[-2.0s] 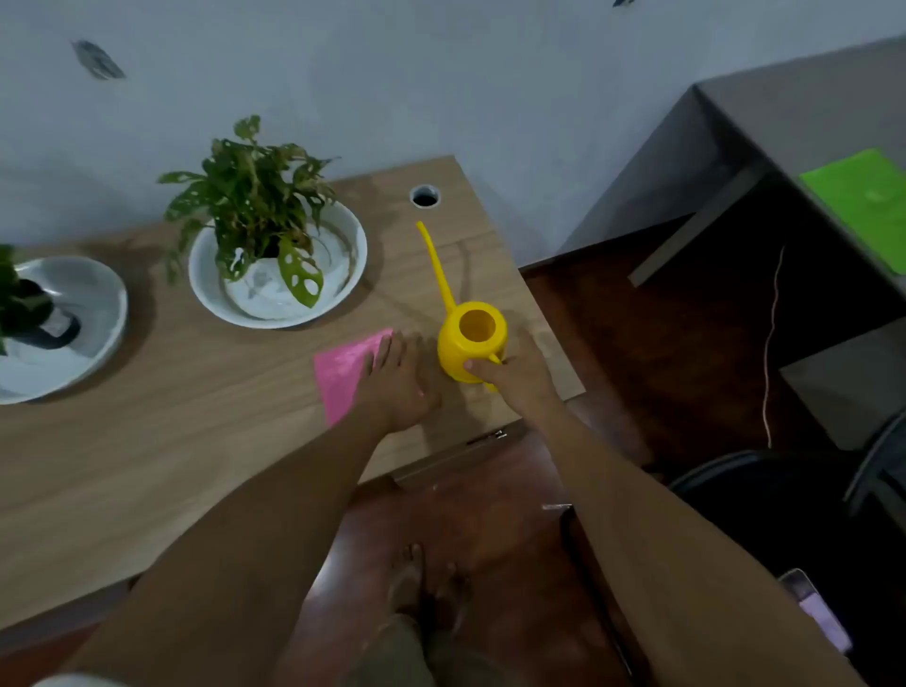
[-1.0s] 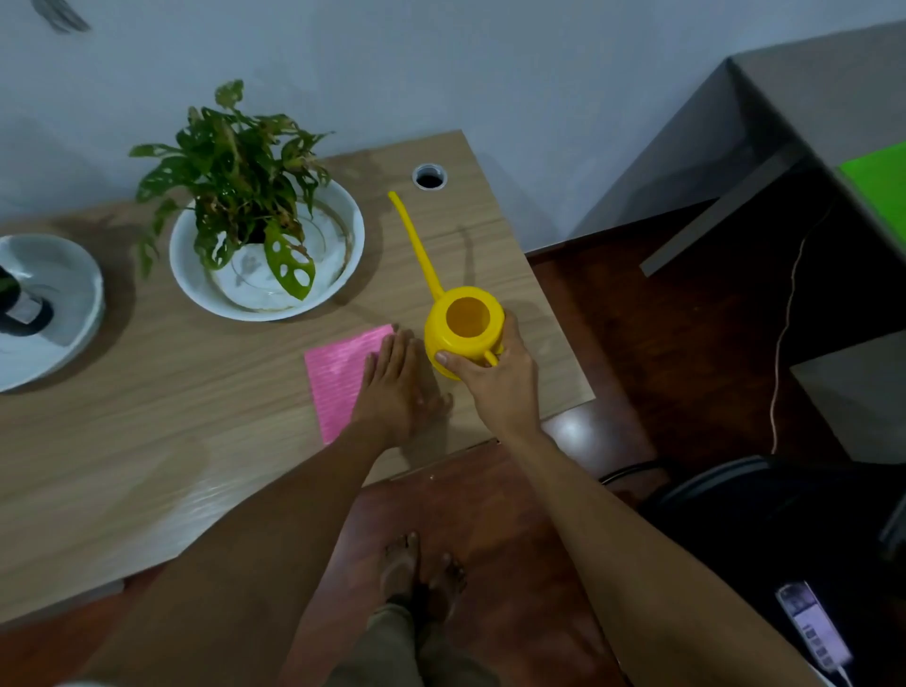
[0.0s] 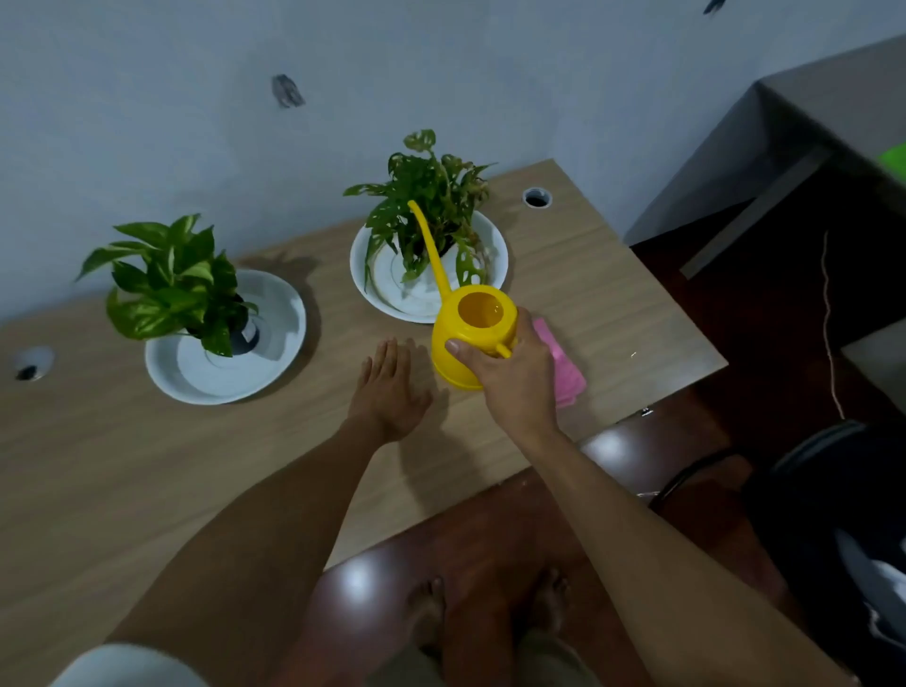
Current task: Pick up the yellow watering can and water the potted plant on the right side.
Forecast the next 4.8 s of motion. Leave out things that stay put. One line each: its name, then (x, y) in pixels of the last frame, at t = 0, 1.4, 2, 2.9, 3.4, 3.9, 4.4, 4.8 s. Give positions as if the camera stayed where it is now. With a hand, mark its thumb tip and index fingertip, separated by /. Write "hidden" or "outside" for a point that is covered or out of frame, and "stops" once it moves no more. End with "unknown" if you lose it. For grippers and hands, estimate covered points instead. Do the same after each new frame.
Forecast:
yellow watering can: (473, 334) (443, 288) (469, 300) (451, 291) (479, 284) (458, 262) (471, 255) (480, 276)
left hand: (434, 386)/(402, 340) (414, 393)/(391, 352) stops
right hand: (453, 344)/(491, 314) (418, 265)/(478, 256) (440, 278)/(502, 273) (421, 267)/(480, 260) (446, 255)/(506, 261) (429, 229)/(488, 228) (441, 220)/(501, 217) (445, 243)/(508, 240)

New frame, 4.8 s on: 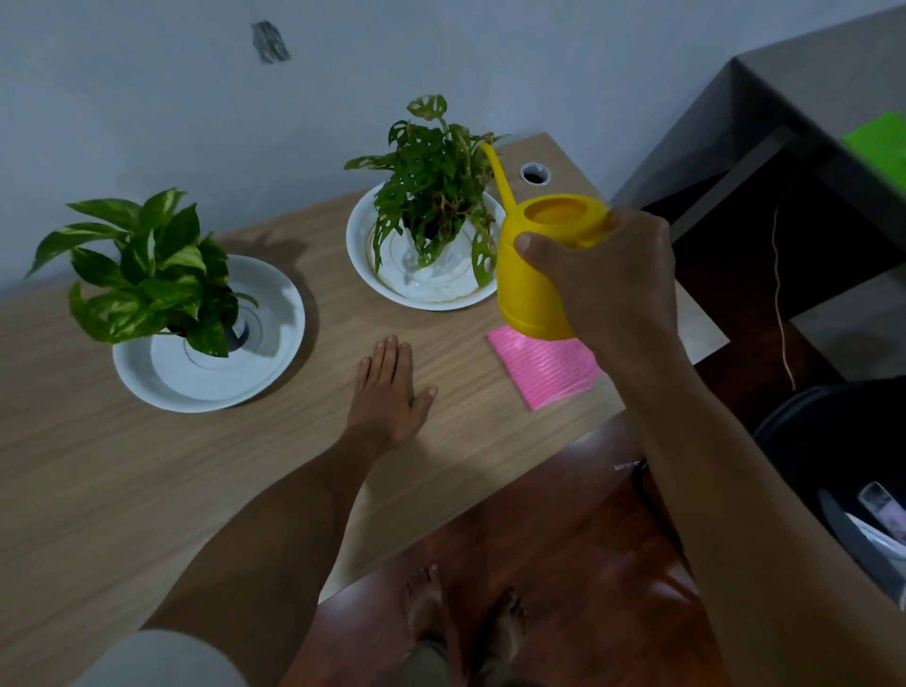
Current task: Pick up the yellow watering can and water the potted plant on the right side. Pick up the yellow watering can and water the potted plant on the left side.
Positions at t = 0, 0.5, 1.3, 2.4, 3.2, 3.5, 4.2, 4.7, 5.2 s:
yellow watering can: (546, 261) (516, 272) (517, 264) (516, 276) (530, 277) (508, 274) (502, 272) (277, 343) (226, 387)
left hand: (429, 385)/(401, 343) (430, 387)/(402, 346) (429, 385)/(401, 345) (430, 386)/(401, 345) (430, 385)/(401, 344) (430, 387)/(402, 345) (384, 414)/(344, 375) (264, 465)/(212, 438) (246, 468)/(194, 442)
right hand: (516, 224)/(572, 220) (491, 236)/(542, 241) (487, 228)/(542, 230) (491, 242)/(541, 242) (500, 241)/(552, 247) (484, 240)/(539, 255) (482, 249)/(521, 225) (240, 344)/(285, 299) (161, 385)/(228, 330)

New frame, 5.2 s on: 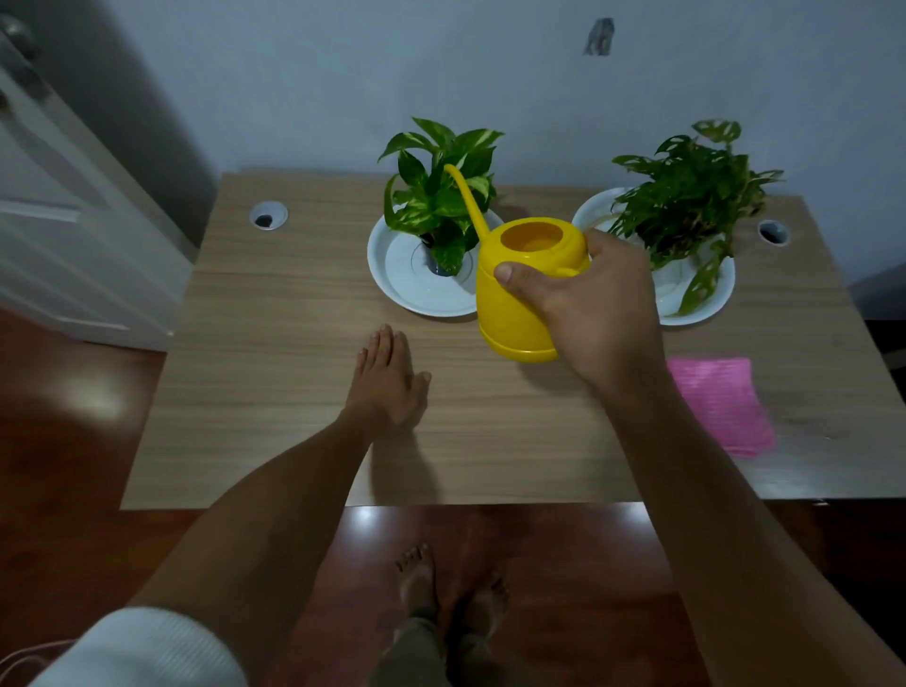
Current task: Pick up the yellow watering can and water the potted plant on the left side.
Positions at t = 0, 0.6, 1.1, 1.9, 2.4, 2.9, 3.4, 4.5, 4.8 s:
yellow watering can: (525, 282) (542, 266) (521, 274) (537, 283) (537, 277) (526, 260) (533, 275) (535, 282) (524, 270)
right hand: (499, 256)/(540, 242) (509, 240)/(547, 227) (483, 253)/(525, 243) (498, 262)/(542, 244) (498, 255)/(552, 251) (485, 237)/(537, 222) (495, 254)/(539, 231) (496, 260)/(540, 249) (488, 249)/(527, 241)

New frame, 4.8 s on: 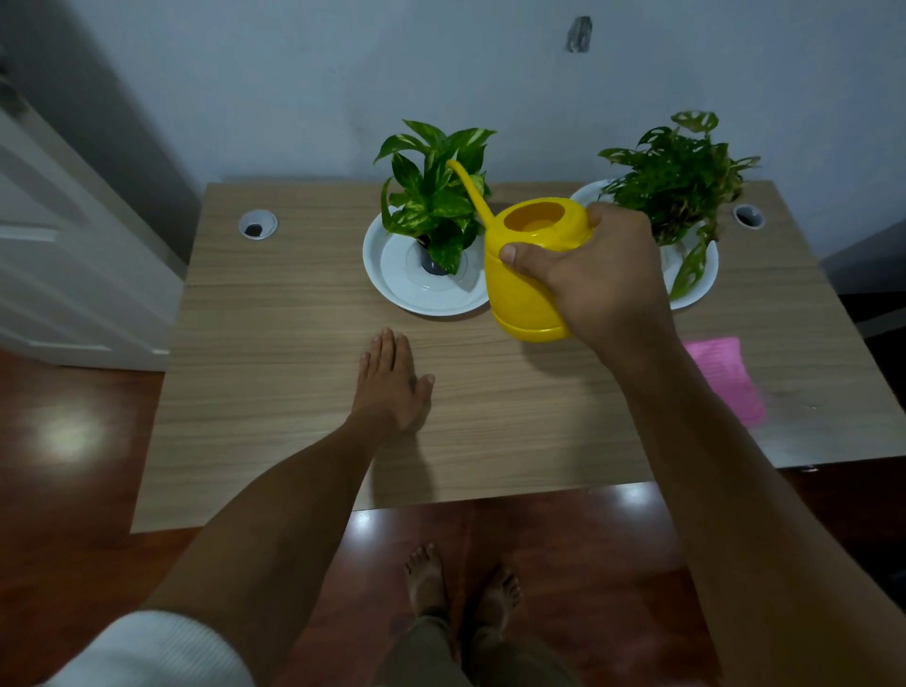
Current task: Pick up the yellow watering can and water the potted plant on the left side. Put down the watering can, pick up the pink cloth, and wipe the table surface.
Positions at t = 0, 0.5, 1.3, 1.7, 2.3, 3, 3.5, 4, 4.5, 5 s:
yellow watering can: (532, 263) (546, 299) (784, 335) (819, 360) (802, 372) (816, 376) stops
pink cloth: (722, 377) (722, 377) (722, 377) (722, 377) (722, 377) (726, 381) (707, 386) (703, 364) (628, 363) (587, 357)
left hand: (428, 372)/(396, 334) (474, 380)/(441, 340) (737, 369)/(691, 325) (764, 387)/(724, 343) (755, 382)/(728, 351) (689, 364)/(678, 341) (690, 355)/(689, 346) (679, 345)/(675, 339) (602, 348)/(594, 341) (533, 348)/(528, 347)
right hand: (502, 245)/(542, 235) (564, 295)/(581, 271) (862, 350)/(880, 316) (884, 366)/outside (863, 377)/(889, 356) (772, 349)/(789, 309) (731, 360)/(713, 341) (726, 341)/(718, 331) (651, 328)/(641, 314) (612, 346)/(619, 329)

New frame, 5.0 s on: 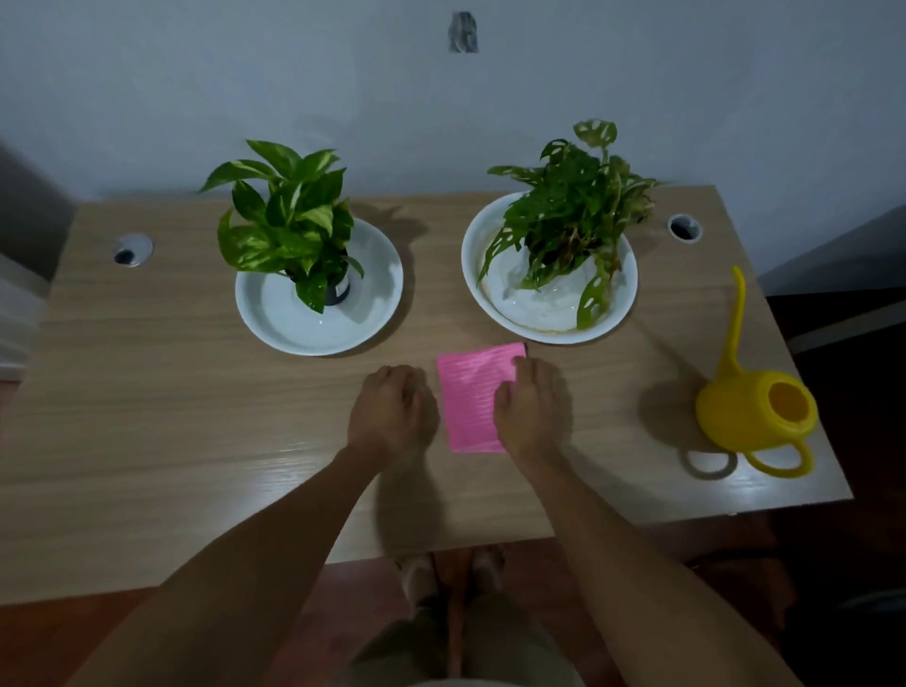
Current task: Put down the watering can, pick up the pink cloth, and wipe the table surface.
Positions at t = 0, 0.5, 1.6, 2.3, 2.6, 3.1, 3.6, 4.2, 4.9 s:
pink cloth: (483, 397) (462, 354) (434, 250) (437, 314) (434, 297) (413, 335) (428, 345) (427, 366) (234, 367)
left hand: (415, 392)/(415, 387) (399, 398)/(368, 357) (397, 395)/(365, 357) (395, 395)/(365, 357) (394, 395)/(366, 357) (357, 396)/(338, 359) (265, 416)/(242, 377) (243, 419)/(226, 379) (161, 398)/(141, 365)
right hand: (505, 387)/(517, 366) (430, 354)/(448, 321) (408, 250)/(422, 226) (409, 319)/(407, 293) (407, 301)/(408, 274) (382, 331)/(391, 301) (396, 336)/(410, 309) (393, 363)/(404, 332) (192, 378)/(202, 343)

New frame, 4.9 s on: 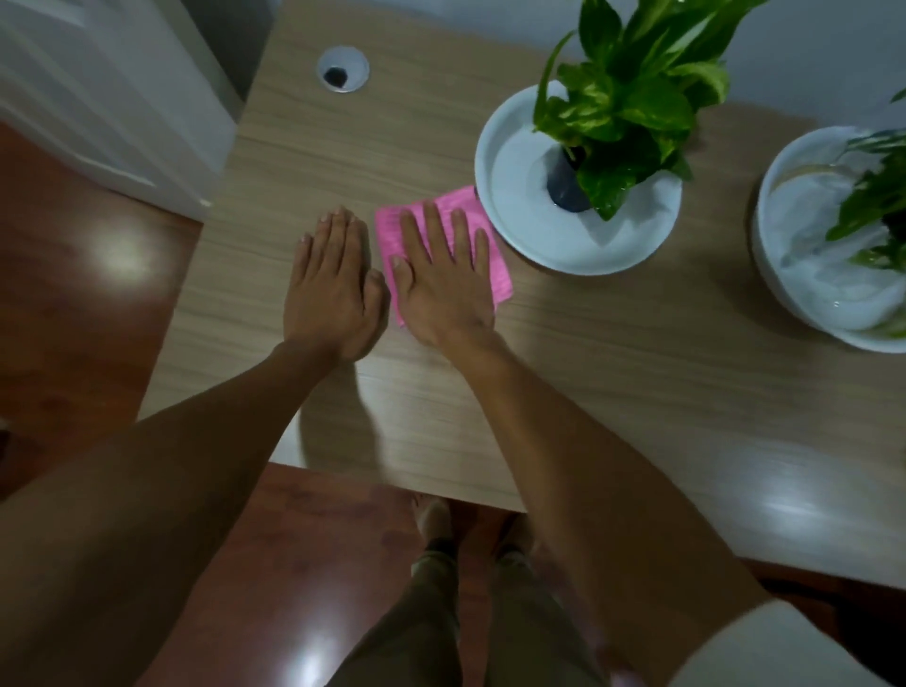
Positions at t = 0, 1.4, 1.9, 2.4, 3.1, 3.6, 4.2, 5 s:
pink cloth: (442, 255) (442, 119) (380, 137) (482, 330) (698, 264) (800, 389) outside outside
left hand: (371, 270)/(348, 222) (309, 234)/(286, 187) (297, 230)/(282, 184) (331, 307)/(319, 263) (582, 363)/(577, 307) (724, 390)/(700, 334) (801, 400)/(782, 345) (800, 400)/(782, 343)
right hand: (404, 255)/(414, 215) (414, 95)/(446, 70) (339, 125)/(359, 91) (445, 345)/(443, 301) (670, 245)/(684, 214) (770, 388)/(771, 342) outside outside

